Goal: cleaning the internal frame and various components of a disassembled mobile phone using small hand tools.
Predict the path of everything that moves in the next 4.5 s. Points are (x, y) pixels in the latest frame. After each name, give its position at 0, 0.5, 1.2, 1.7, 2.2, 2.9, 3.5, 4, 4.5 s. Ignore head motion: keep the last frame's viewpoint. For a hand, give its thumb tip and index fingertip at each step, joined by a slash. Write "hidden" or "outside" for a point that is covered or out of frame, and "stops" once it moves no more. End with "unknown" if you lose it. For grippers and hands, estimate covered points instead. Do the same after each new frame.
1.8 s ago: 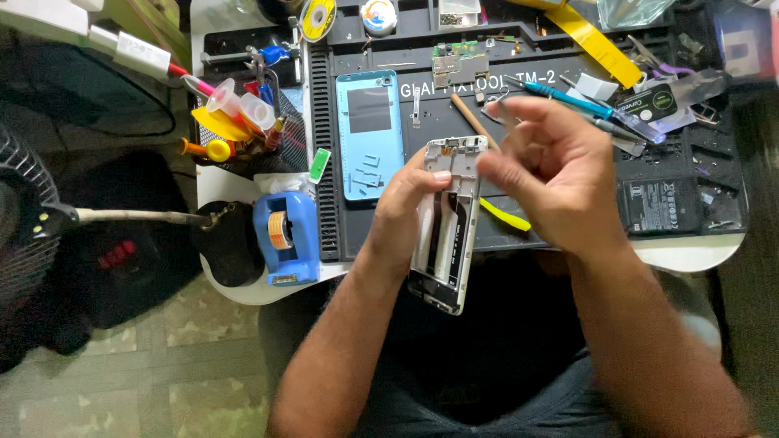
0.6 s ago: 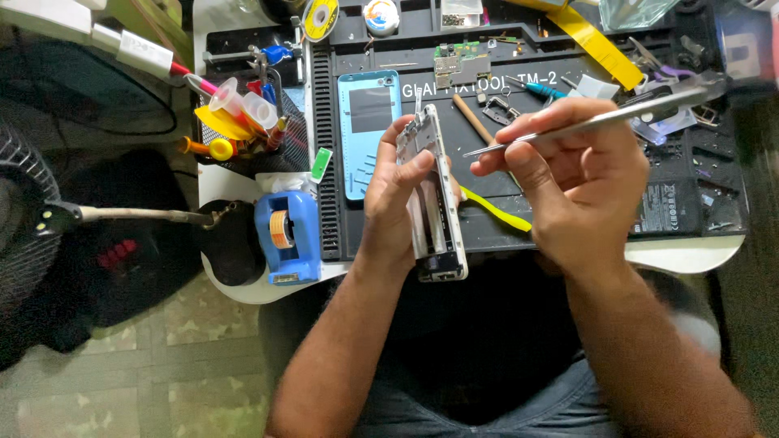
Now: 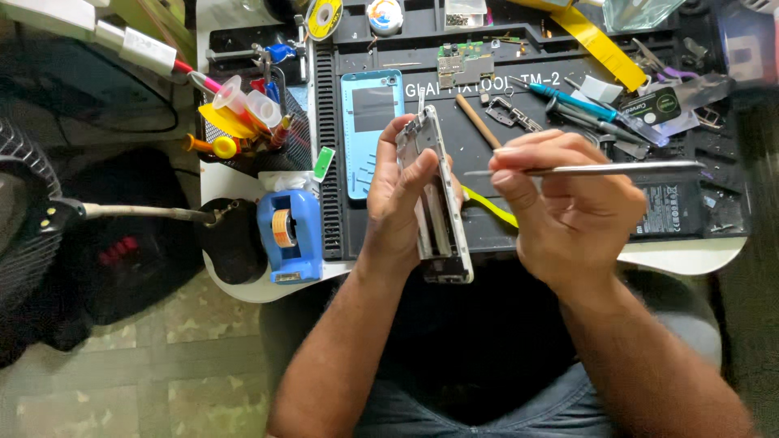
white phone internal frame: (436, 196) (438, 192) (443, 195) (442, 195) (443, 196) (453, 208) (437, 193) (436, 193) (430, 190)
thin metal scraping tool: (582, 169) (547, 190) (530, 204) (517, 212) (521, 213) (531, 204) (580, 198) (615, 148) (627, 190)
left hand: (429, 159)/(411, 123) (428, 155)/(403, 118) (434, 160)/(405, 124) (432, 157)/(405, 124) (437, 161)/(410, 125) (459, 176)/(434, 129) (426, 155)/(402, 121) (423, 156)/(400, 121) (409, 152)/(389, 124)
right hand: (494, 164)/(501, 161) (486, 169)/(484, 157) (478, 177)/(479, 165) (469, 185)/(466, 169) (475, 184)/(472, 169) (488, 168)/(484, 153) (517, 167)/(513, 156) (542, 135)/(527, 138) (534, 191)/(516, 192)

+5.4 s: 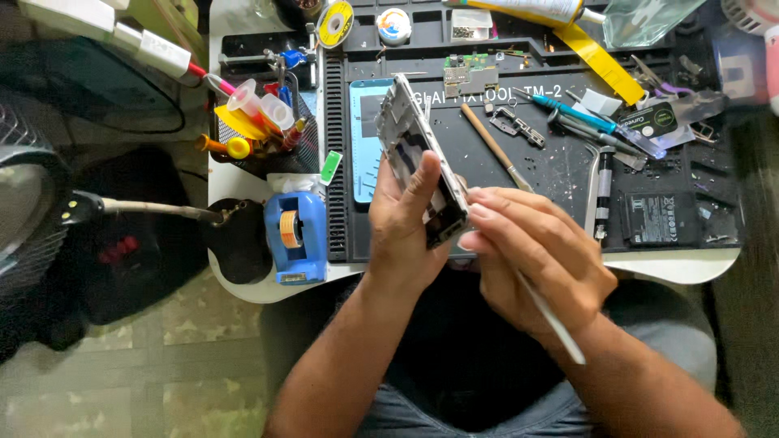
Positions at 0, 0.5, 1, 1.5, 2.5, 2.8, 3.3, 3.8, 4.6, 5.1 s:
white phone internal frame: (420, 162) (407, 155) (415, 157) (405, 153) (421, 165) (424, 167) stops
thin metal scraping tool: (527, 287) (543, 296) (522, 295) (536, 313) (619, 170) (611, 169) (588, 186) (594, 169) (614, 157) (578, 173)
left hand: (432, 161)/(425, 144) (409, 160)/(411, 157) (426, 170)/(420, 155) (411, 163)/(410, 151) (436, 179)/(400, 119) (439, 180)/(408, 124) (440, 182)/(408, 125) (449, 186)/(405, 127) stops
right hand: (466, 233)/(473, 213) (470, 245)/(480, 232) (467, 241)/(467, 232) (475, 253)/(473, 246) (551, 162)/(539, 161) (541, 166)/(534, 171) (513, 189)/(510, 187) (519, 180)/(520, 182) (540, 162)/(539, 171) (510, 189)/(508, 186)

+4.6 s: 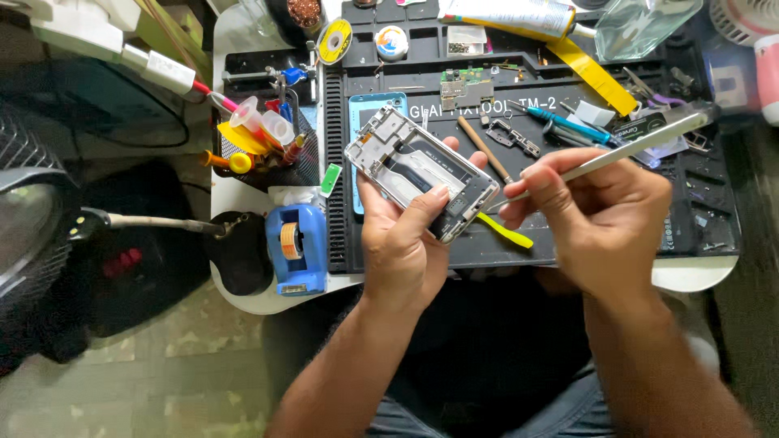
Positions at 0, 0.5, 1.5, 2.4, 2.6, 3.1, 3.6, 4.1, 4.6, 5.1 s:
white phone internal frame: (421, 175) (423, 175) (424, 174) (428, 176) (421, 172) (416, 171) (417, 171) (416, 170) (428, 166) (487, 283)
thin metal scraping tool: (599, 163) (565, 180) (601, 163) (608, 164) (655, 144) (624, 181) (625, 194) (620, 201) (547, 167) (556, 194)
left hand: (443, 193)/(391, 133) (445, 193)/(394, 136) (447, 194)/(393, 132) (448, 197)/(397, 135) (442, 193)/(394, 130) (426, 200)/(393, 136) (432, 201)/(387, 131) (433, 204)/(373, 130) (439, 186)/(381, 141) (477, 235)/(513, 218)
right hand: (528, 169)/(529, 178) (500, 196)/(499, 193) (528, 175)/(526, 179) (534, 174)/(534, 176) (576, 137)/(578, 148) (541, 192)/(533, 190) (539, 204)/(532, 202) (537, 206)/(524, 206) (505, 187)/(491, 184) (526, 222)/(522, 242)

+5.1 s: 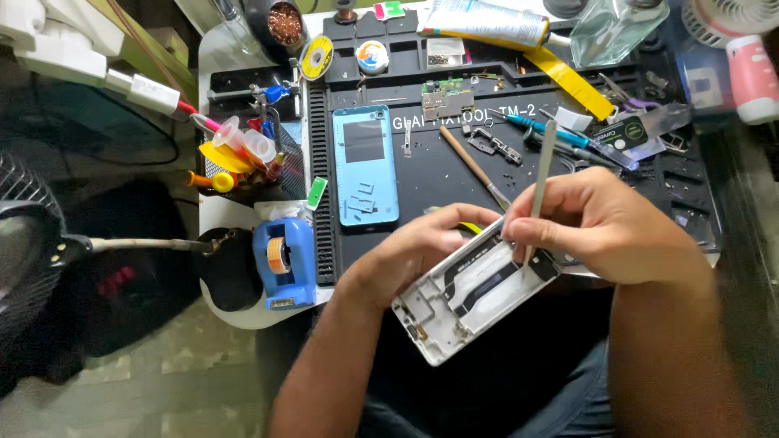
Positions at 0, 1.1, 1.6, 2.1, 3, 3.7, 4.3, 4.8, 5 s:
white phone internal frame: (475, 290) (431, 218) (427, 214) (427, 215) (431, 222) (453, 238) (448, 248) (457, 224) (456, 226)
thin metal scraping tool: (538, 201) (538, 213) (534, 225) (525, 237) (496, 244) (513, 238) (577, 177) (634, 165) (635, 188)
left hand: (462, 243)/(499, 225) (426, 186)/(391, 147) (420, 181)/(384, 146) (420, 182)/(382, 150) (430, 192)/(386, 157) (461, 211)/(426, 163) (466, 229)/(445, 166) (481, 236)/(447, 174) (482, 237)/(451, 176)
right hand: (510, 229)/(507, 248) (489, 202)/(471, 187) (480, 208)/(469, 197) (470, 216)/(460, 202) (462, 224)/(449, 208) (478, 210)/(466, 188) (521, 158)/(510, 156) (574, 164)/(541, 170) (573, 186)/(548, 182)

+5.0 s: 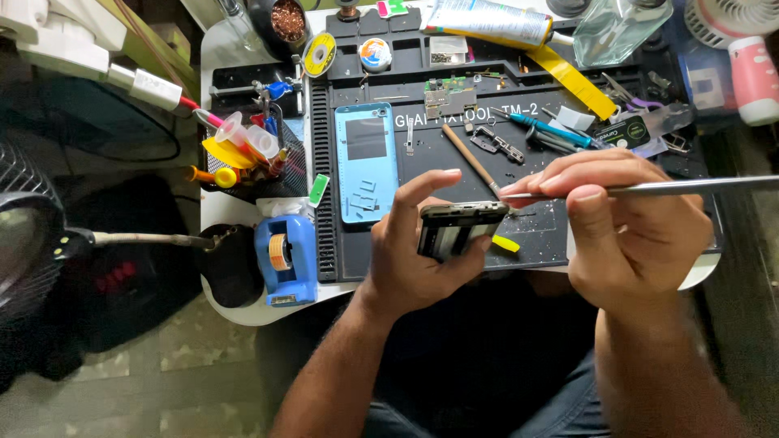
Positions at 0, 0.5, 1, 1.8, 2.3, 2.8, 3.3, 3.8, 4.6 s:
white phone internal frame: (459, 227) (412, 241) (422, 228) (495, 217) (449, 235) (412, 229) (405, 230) (426, 258) (451, 281)
thin metal scraping tool: hidden hidden hidden (578, 157) (566, 154) (494, 209) (481, 186) stops
yellow toothbrush: (502, 242) (502, 242) (502, 242) (502, 242) (502, 242) (502, 242) (464, 228) (550, 325) hidden
left hand: (485, 238)/(454, 177) (408, 202)/(447, 166) (401, 173)/(408, 170) (459, 229)/(470, 193) (452, 237)/(452, 201) (396, 226)/(404, 190) (373, 212)/(400, 195) (377, 223)/(428, 202) (451, 289)/(456, 196)
right hand: (577, 188)/(552, 184) (507, 181)/(499, 184) (501, 188)/(488, 174) (525, 153)/(527, 143) (526, 158)/(520, 145) (467, 197)/(469, 192) (457, 212)/(454, 210) (491, 215)/(468, 177) (491, 207)/(491, 207)

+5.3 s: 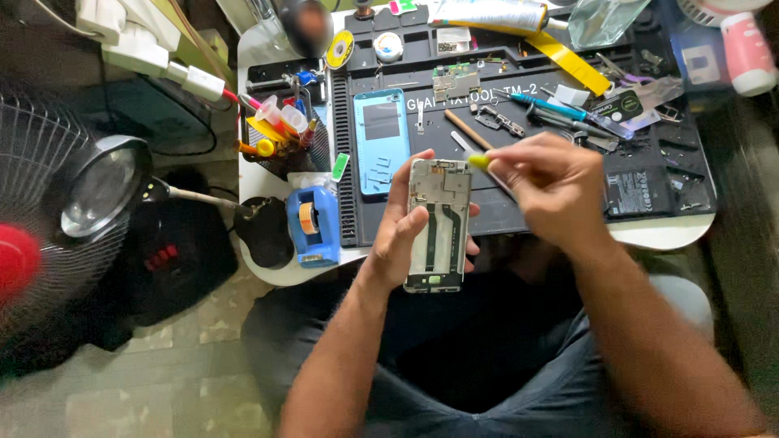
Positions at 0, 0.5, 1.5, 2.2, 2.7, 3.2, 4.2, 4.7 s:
white phone internal frame: (437, 225) (439, 208) (450, 215) stops
yellow toothbrush: (493, 165) (539, 124) (511, 176) (502, 170) (507, 170) (507, 162) hidden hidden
left hand: (423, 216)/(428, 155) (418, 198)/(421, 137) (451, 221)/(437, 147) (428, 209)/(433, 143) (431, 208)/(442, 144) (428, 207)/(430, 141) (424, 210)/(431, 143) (420, 206)/(437, 146)
right hand: (489, 163)/(486, 159) (514, 141)/(516, 134) (474, 199)/(482, 166) (473, 204)/(464, 182) (476, 200)/(476, 195) (473, 195)/(473, 190) (468, 188)/(472, 173) (469, 182)/(473, 173)

